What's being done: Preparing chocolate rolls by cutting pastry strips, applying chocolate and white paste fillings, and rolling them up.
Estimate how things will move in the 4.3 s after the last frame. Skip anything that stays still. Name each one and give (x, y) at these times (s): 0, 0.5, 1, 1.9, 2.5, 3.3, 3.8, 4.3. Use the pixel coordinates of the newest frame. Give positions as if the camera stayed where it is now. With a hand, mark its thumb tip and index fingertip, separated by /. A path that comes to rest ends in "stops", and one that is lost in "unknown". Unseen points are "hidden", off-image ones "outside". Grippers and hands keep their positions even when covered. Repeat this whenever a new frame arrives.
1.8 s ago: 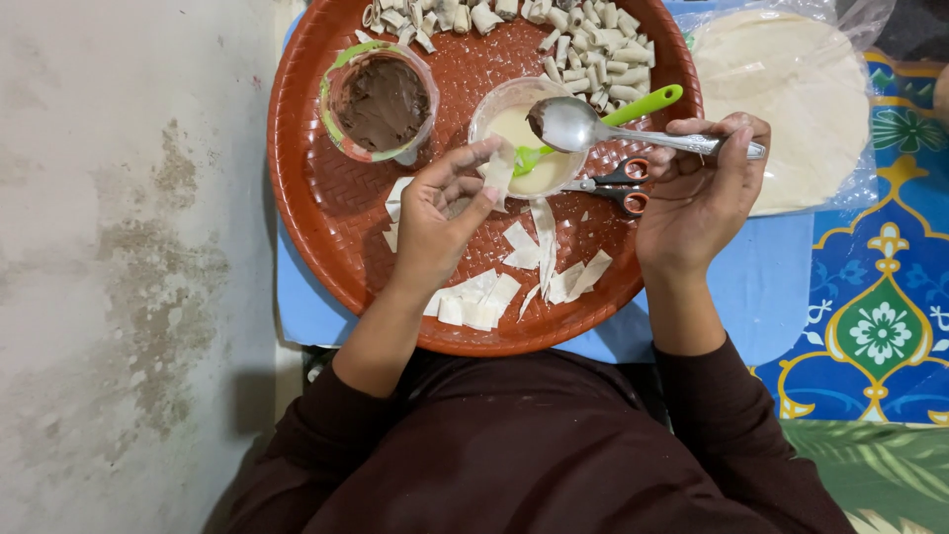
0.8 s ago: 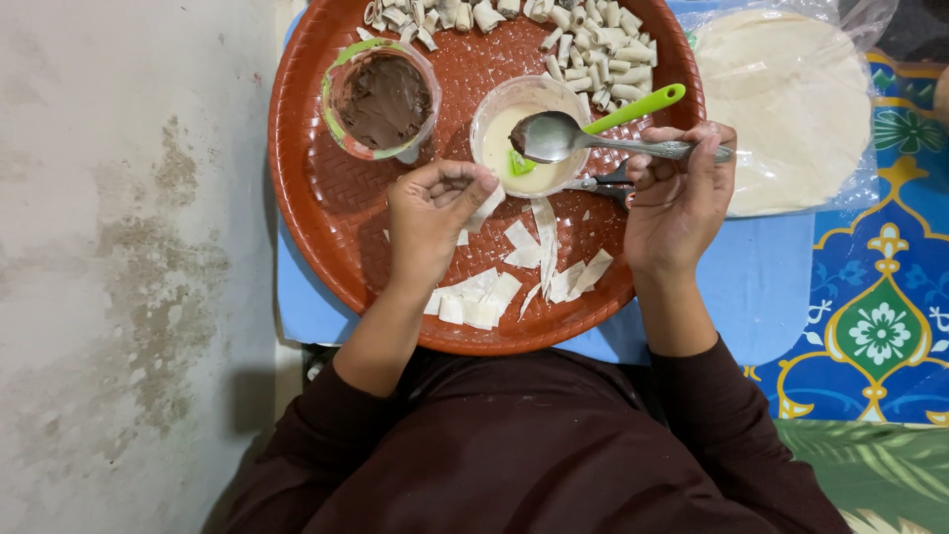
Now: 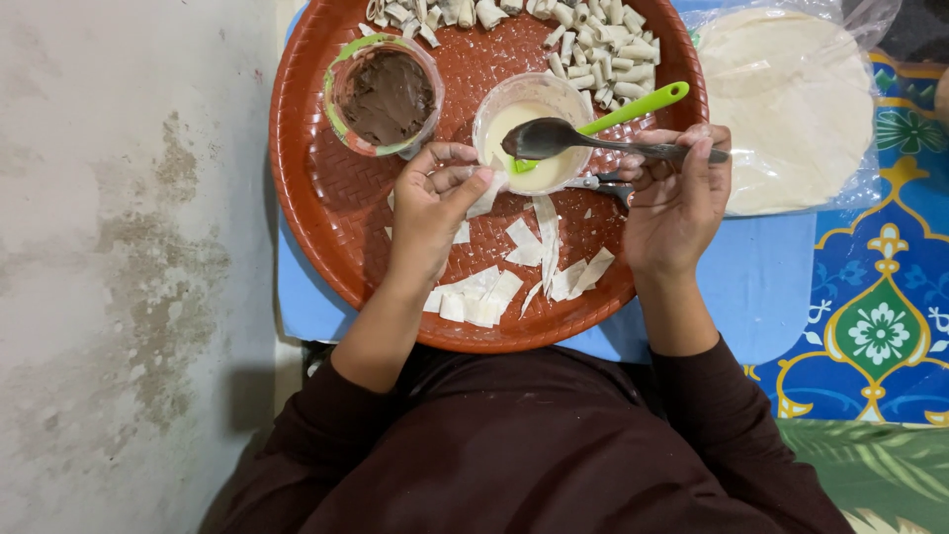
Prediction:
metal spoon: (611, 145) (609, 151) (612, 150) (608, 158) (603, 157) (626, 135) (623, 140) (633, 150)
left hand: (487, 169)/(472, 155) (489, 170)/(477, 167) (491, 174)/(487, 168) (485, 180)/(471, 145) (473, 175)/(463, 146) (490, 184)/(466, 144) stops
right hand: (718, 138)/(695, 140) (708, 144)/(690, 147) (713, 144)/(698, 147) (705, 150)/(694, 152) (708, 152)/(697, 156) (735, 110)/(730, 114) (716, 123)/(722, 116) (729, 151)/(740, 145)

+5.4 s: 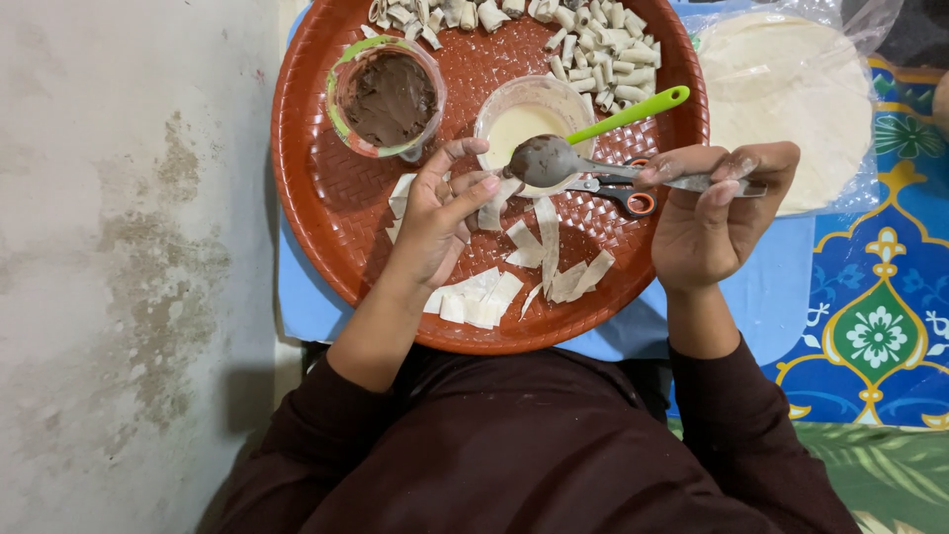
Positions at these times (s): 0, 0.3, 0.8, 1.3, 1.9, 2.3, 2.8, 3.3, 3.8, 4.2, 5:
metal spoon: (629, 172) (643, 176) (622, 171) (631, 160) (621, 155) (623, 158) (664, 125) (478, 54) (455, 63) stops
small white pastry strip: (498, 196) (498, 194) (504, 191) (503, 190) (499, 196) (496, 200) (501, 187) (501, 184) (502, 181) (502, 174) (522, 173)
right hand: (723, 183)/(736, 174) (743, 185)/(753, 171) (711, 172)/(725, 160) (732, 152)/(739, 145) (737, 139)/(728, 135) (742, 143)/(733, 141) (777, 114)/(773, 117) (574, 31)/(562, 30) (531, 79)/(557, 11) (519, 182)/(539, 143) (530, 188)/(570, 118)

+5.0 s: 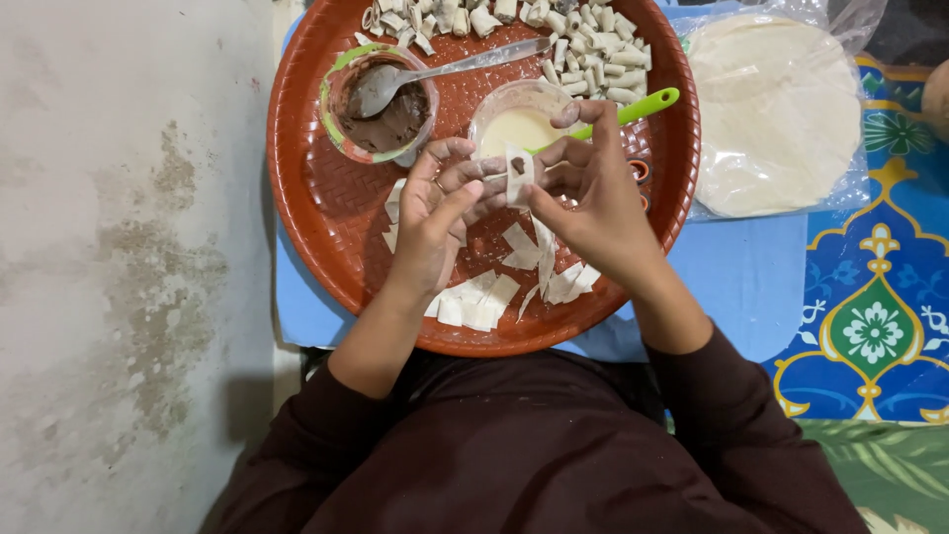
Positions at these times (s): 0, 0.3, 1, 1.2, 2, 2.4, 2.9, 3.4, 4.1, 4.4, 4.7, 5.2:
small white pastry strip: (519, 175) (534, 215) (553, 228) (554, 236) (523, 223) (516, 186) (519, 172) stops
left hand: (475, 184)/(464, 145) (479, 186)/(486, 154) (503, 200)/(511, 183) (505, 209)/(515, 180) (517, 212)/(508, 177) (508, 173)/(520, 158) (499, 165)/(521, 143) (508, 177)/(524, 151) (503, 184)/(519, 155) (506, 188)/(520, 154) (512, 197)/(526, 160) (512, 194)/(527, 158)
right hand: (527, 190)/(566, 120) (558, 218)/(550, 135) (568, 223)/(531, 142) (563, 233)/(520, 146) (531, 198)/(529, 165) (534, 211)/(544, 196) (534, 184)/(536, 192) (534, 175)/(545, 175) (536, 180)/(541, 178) (538, 172)/(537, 179) (536, 176)/(539, 178) (531, 180)/(544, 177)

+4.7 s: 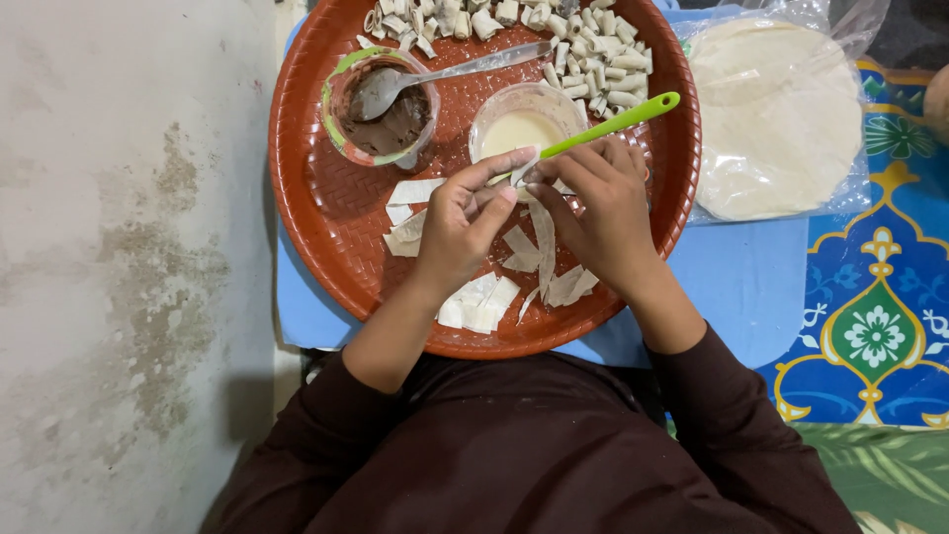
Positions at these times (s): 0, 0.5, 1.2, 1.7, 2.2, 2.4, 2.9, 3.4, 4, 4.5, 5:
small white pastry strip: (523, 171) (522, 174) (526, 166) (527, 165) (510, 179) (508, 180) (495, 196) (493, 198) (491, 195) (493, 198) (499, 200)
left hand: (511, 196)/(526, 160) (511, 193)/(527, 158) (505, 185)/(525, 154) (505, 189)/(495, 128) (506, 186)/(477, 132) (500, 195)/(478, 141) (494, 203)/(467, 151) (493, 203)/(466, 155) (492, 201)/(466, 156) (492, 202)/(466, 158) (498, 205)/(461, 151)
right hand: (536, 176)/(538, 178) (530, 180)/(543, 176) (536, 172)/(537, 176) (530, 171)/(536, 172) (589, 154)/(598, 145) (619, 132)/(679, 102) (634, 133)/(631, 123) (659, 108)/(642, 100) (661, 114)/(645, 104) (621, 132)/(696, 96) (508, 206)/(517, 198)

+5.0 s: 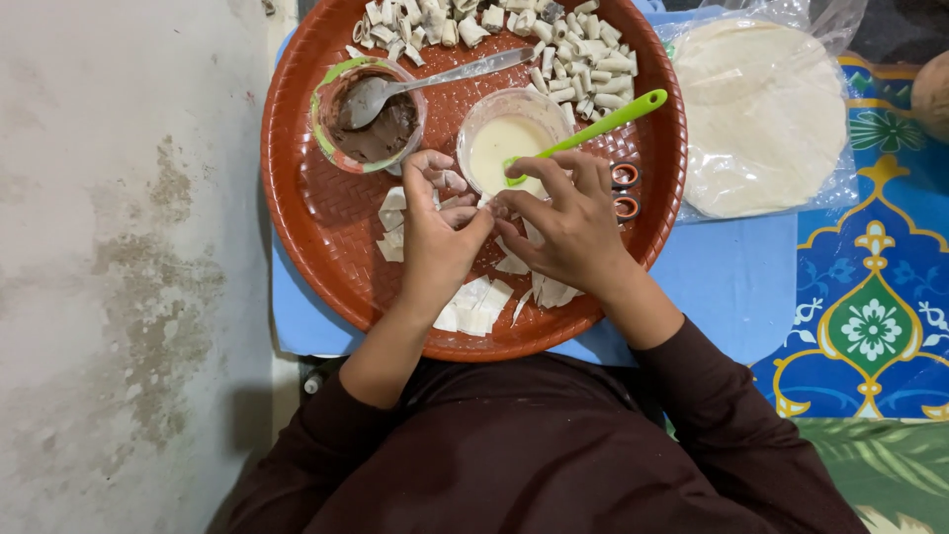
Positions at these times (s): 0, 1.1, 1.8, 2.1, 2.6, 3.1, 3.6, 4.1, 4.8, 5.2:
left hand: (487, 209)/(448, 157) (483, 203)/(457, 183) (488, 206)/(461, 191) (489, 207)/(467, 198) stops
right hand: (498, 210)/(505, 201) (512, 202)/(513, 205) (511, 209)/(513, 209) (510, 204)/(510, 207) (510, 209)/(513, 210) (511, 209)/(513, 211) (511, 206)/(520, 202) (516, 194)/(517, 197) stops

